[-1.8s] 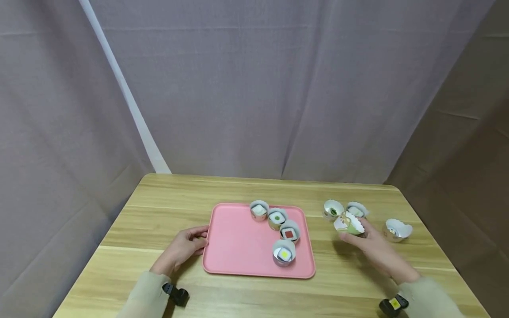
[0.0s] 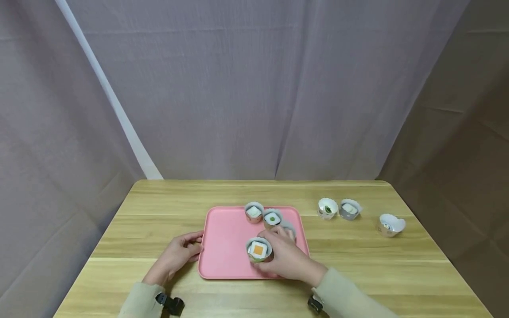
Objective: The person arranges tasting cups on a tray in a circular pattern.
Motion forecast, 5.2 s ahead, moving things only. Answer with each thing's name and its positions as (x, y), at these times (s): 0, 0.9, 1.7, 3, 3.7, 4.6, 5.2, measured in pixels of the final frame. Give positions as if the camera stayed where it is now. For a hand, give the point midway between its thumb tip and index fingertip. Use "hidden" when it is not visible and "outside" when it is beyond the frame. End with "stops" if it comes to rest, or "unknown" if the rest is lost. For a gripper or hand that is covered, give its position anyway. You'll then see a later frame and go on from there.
tasting cup with orange-centered sushi: (258, 250) (258, 259) stops
right hand: (263, 253) (267, 252) (270, 249) (355, 222) (402, 213) (387, 225) (385, 225)

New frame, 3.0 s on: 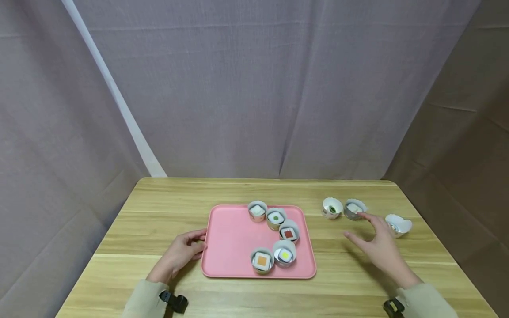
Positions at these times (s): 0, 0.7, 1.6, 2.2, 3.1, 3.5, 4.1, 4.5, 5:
tasting cup with multicolored sushi roll: (398, 225) (398, 225) (392, 226) (392, 226) (397, 224) (392, 211) (331, 207) (285, 219) (252, 238)
right hand: (359, 222) (408, 213) (393, 226) (390, 226) (386, 224) (383, 209) (331, 206) (288, 218) (256, 237)

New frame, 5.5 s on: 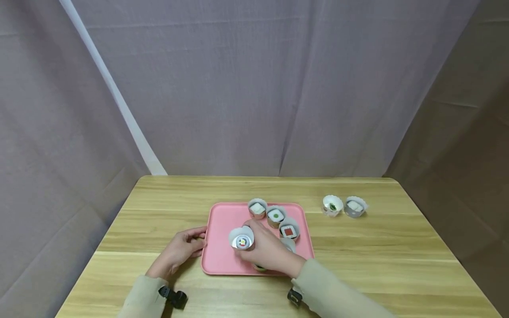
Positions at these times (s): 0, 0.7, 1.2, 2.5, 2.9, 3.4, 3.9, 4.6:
white tasting cup with green-topped food: (332, 206) (332, 206) (332, 206) (332, 206) (332, 206) (332, 206) (331, 205) (322, 205)
right hand: (248, 240) (245, 246) (246, 244) (318, 219) (342, 212) (344, 212) (332, 206) (329, 208)

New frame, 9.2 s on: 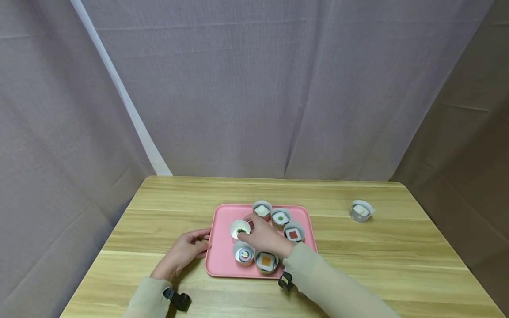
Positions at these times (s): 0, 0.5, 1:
right hand: (249, 227) (255, 216) (293, 199)

